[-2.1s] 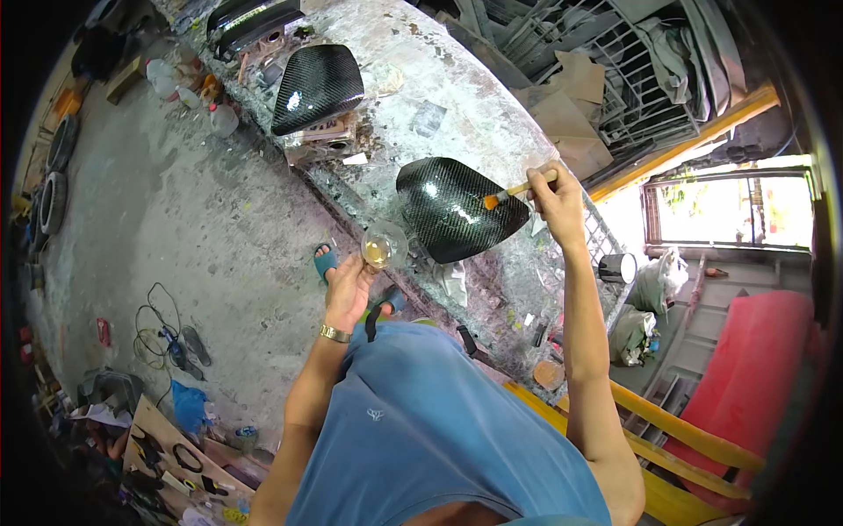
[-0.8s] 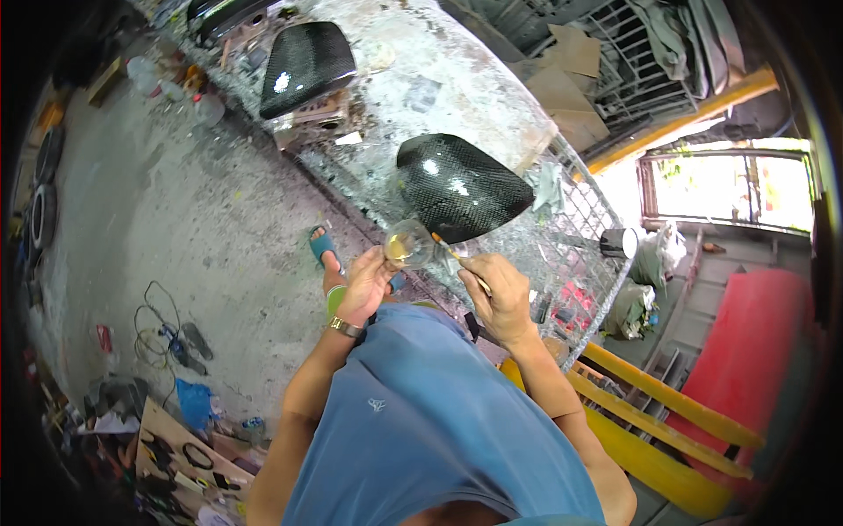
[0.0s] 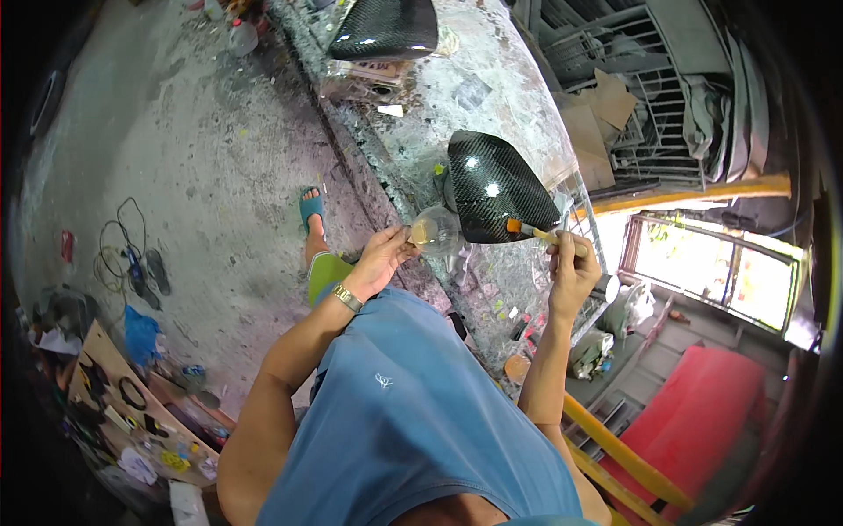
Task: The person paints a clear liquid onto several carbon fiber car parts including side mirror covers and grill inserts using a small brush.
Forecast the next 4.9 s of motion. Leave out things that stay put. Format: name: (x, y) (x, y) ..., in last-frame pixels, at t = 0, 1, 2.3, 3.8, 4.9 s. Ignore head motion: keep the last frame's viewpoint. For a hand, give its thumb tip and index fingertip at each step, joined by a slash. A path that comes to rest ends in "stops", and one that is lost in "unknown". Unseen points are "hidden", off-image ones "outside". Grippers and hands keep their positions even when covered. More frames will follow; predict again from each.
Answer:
small paintbrush with orange bristles: (537, 233) (541, 250) (554, 227) (556, 201) (454, 218)
clear plastic cup of resin: (433, 231) (438, 232) (438, 228) (434, 221) (429, 213)
left hand: (403, 229)/(414, 232) (413, 231)/(422, 234) (409, 225)/(419, 228) (410, 215)/(419, 219) (403, 207)/(412, 212)
right hand: (566, 235)/(559, 235) (560, 255)/(555, 249) (564, 234)/(562, 229) (567, 204)/(564, 201) (451, 234)/(457, 218)

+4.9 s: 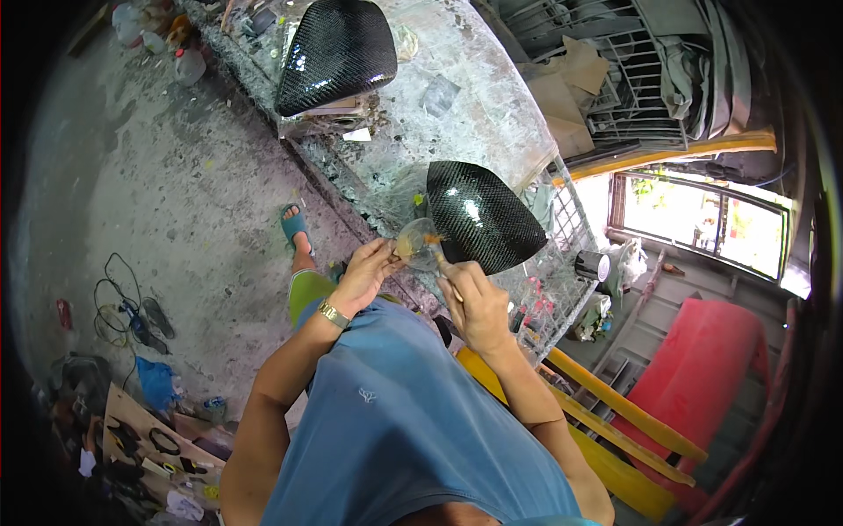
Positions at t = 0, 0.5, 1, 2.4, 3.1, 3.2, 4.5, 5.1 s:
small paintbrush with orange bristles: (444, 266) (448, 235) (494, 230) (534, 192) (422, 218) (431, 210) (459, 191) (407, 221)
clear plastic cup of resin: (416, 245) (411, 239) (415, 234) (411, 228) (400, 226) (400, 224) (414, 219) (403, 218)
left hand: (389, 243)/(399, 245) (378, 237)/(388, 237) (387, 230)/(397, 232) (385, 219)/(392, 224) (372, 216)/(381, 220) (373, 215)/(381, 218) (386, 209)/(393, 214) (376, 209)/(384, 211)
right hand: (443, 281)/(447, 267) (468, 235)/(461, 235) (491, 249)/(497, 243) (537, 203)/(536, 200) (433, 218)/(431, 218) (448, 208)/(444, 215) (459, 207)/(462, 192) (410, 227)/(407, 213)

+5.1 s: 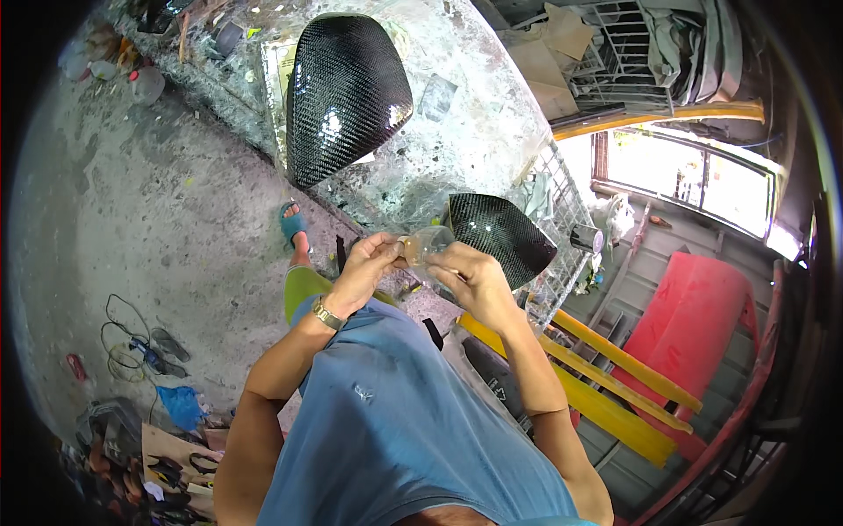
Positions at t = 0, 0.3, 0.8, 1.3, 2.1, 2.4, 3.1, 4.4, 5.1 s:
small paintbrush with orange bristles: (437, 266) (499, 214) (451, 262) (488, 212) (477, 212) (468, 223) (542, 222) (566, 264) (472, 256)
left hand: (397, 244)/(404, 243) (394, 236)/(401, 237) (405, 232)/(412, 233) (405, 233)/(413, 232) (407, 234)/(414, 234) (408, 235)/(415, 236) (406, 246)/(412, 248) (399, 271)/(407, 264) (399, 270)/(408, 268)
right hand: (442, 271)/(437, 258) (518, 205)/(509, 208) (458, 282)/(458, 268) (491, 227)/(495, 216) (483, 223)/(480, 214) (480, 233)/(477, 224) (559, 231)/(551, 227) (561, 271)/(563, 267) (482, 280)/(483, 269)

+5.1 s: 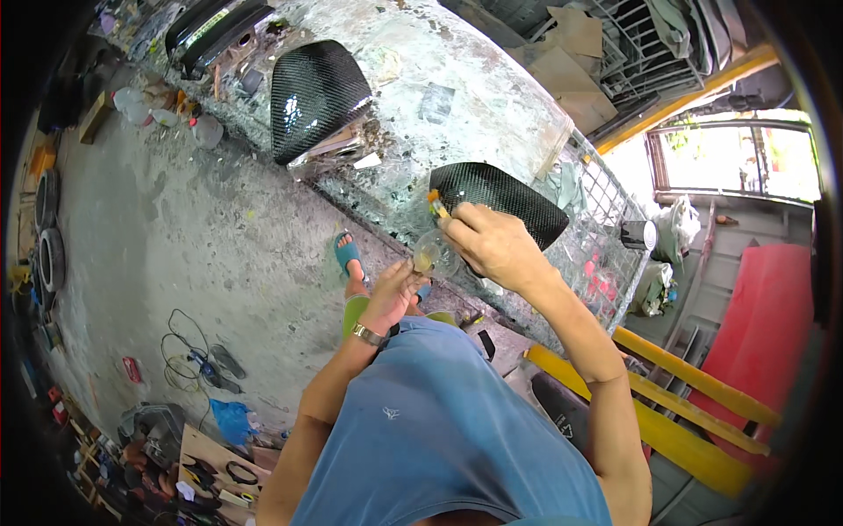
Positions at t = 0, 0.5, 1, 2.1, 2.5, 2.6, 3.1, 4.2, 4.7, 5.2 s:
small paintbrush with orange bristles: (445, 217) (490, 288) (561, 238) (575, 255) (510, 327) (505, 317) (569, 247) (519, 278) (485, 293) (501, 285)
clear plastic cup of resin: (432, 255) (434, 260) (426, 272) (426, 299) (459, 297) (456, 297) (418, 292) (411, 260) (408, 263) (412, 272)
left hand: (407, 261)/(418, 261) (412, 268)/(423, 266) (409, 284)/(417, 281) (413, 309)/(425, 304) (440, 307)/(447, 304) (440, 307)/(447, 303) (403, 299)/(412, 296) (395, 273)/(401, 268) (395, 273)/(400, 266) (401, 278)/(405, 272)
right hand: (463, 245)/(460, 230) (508, 317)/(501, 303) (580, 237)/(570, 236) (575, 266)/(578, 258) (510, 333)/(509, 324) (513, 321)/(510, 312) (568, 263)/(568, 250) (511, 296)/(523, 284) (489, 300)/(488, 288) (498, 298)/(506, 285)

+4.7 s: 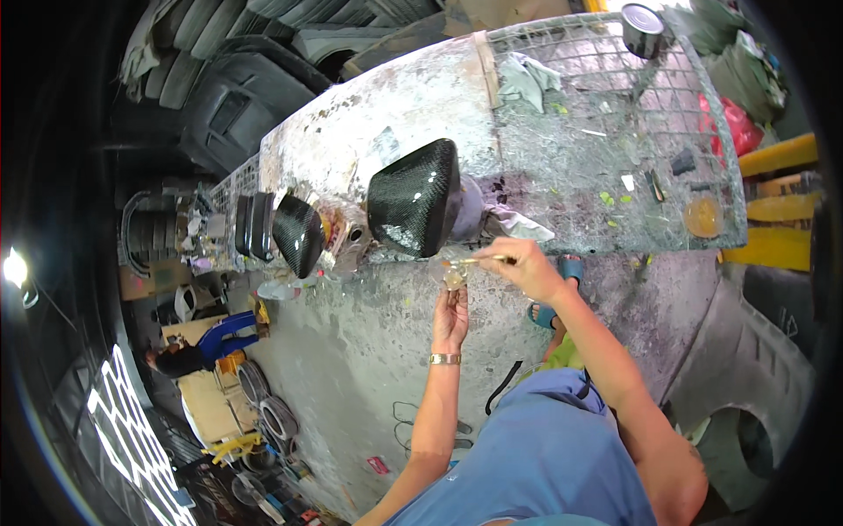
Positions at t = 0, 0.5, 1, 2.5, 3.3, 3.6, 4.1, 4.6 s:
small paintbrush with orange bristles: (477, 260) (479, 244) (486, 210) (499, 261) (486, 233) (498, 252) (492, 149) (488, 220)
clear plastic cup of resin: (453, 272) (459, 277) (460, 278) (471, 272) (467, 273) (476, 269) (474, 279) (471, 279)
left hand: (444, 287)/(450, 279) (446, 288)/(454, 281) (446, 289)/(455, 282) (457, 279)/(466, 273) (456, 279)/(464, 273) (462, 274)/(472, 268) (462, 284)/(471, 279) (457, 283)/(467, 279)
right hand: (488, 264)/(479, 254) (491, 256)/(487, 239) (501, 229)/(493, 212) (502, 264)/(495, 259) (500, 247)/(495, 234) (508, 255)/(501, 249) (508, 169)/(502, 154) (500, 228)/(495, 216)

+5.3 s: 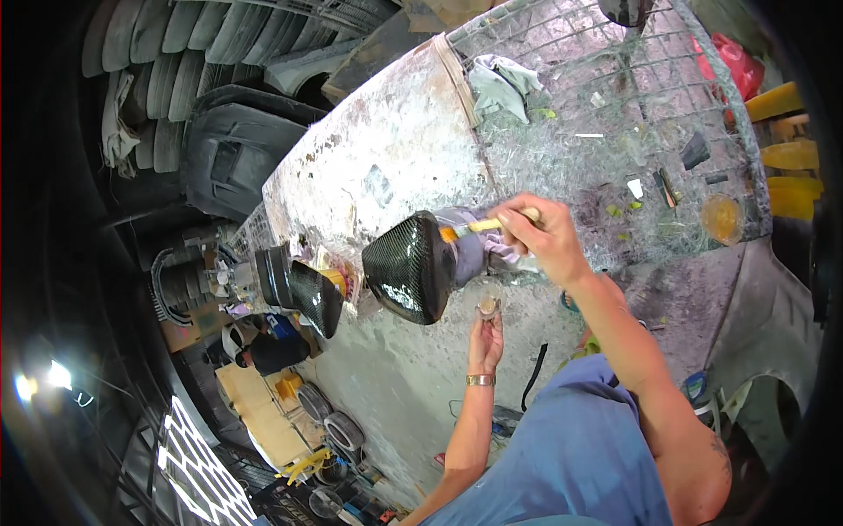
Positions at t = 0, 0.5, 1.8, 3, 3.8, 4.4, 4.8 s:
small paintbrush with orange bristles: (487, 224) (501, 228) (490, 257) (487, 280) (487, 265) (488, 205) (426, 172)
clear plastic cup of resin: (489, 302) (494, 284) (480, 322) (483, 326) (484, 332) (504, 311) (509, 310)
left hand: (478, 309)/(487, 301) (485, 299)/(492, 291) (465, 330)/(475, 323) (469, 332)/(480, 326) (471, 341)/(480, 333) (495, 325)/(504, 313) (499, 326)/(508, 313)
right hand: (506, 219)/(501, 224) (515, 217)/(510, 226) (498, 263)/(493, 260) (510, 278)/(498, 275) (492, 267)/(489, 263) (493, 197)/(492, 200) (408, 165)/(421, 168)

